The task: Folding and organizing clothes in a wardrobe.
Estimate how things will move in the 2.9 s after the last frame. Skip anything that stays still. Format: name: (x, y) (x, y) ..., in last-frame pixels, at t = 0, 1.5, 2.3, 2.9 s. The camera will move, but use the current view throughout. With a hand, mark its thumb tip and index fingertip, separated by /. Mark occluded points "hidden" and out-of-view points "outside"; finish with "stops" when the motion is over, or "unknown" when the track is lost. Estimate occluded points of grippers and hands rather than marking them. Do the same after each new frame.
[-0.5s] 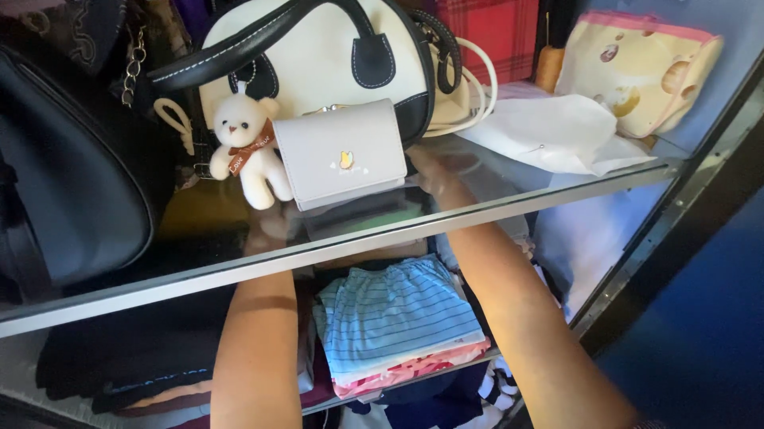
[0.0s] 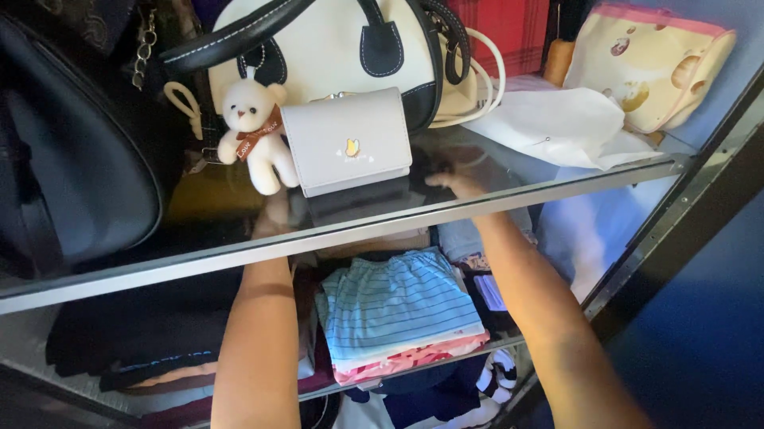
black garment: (388, 197) (396, 270) (405, 274) (407, 327)
left hand: (319, 190)/(282, 176) (366, 239)/(348, 223) (396, 315)/(388, 296) outside/(399, 422)
right hand: (429, 179)/(432, 151) (431, 261)/(444, 216) (448, 268)/(457, 204) (475, 376)/(455, 352)

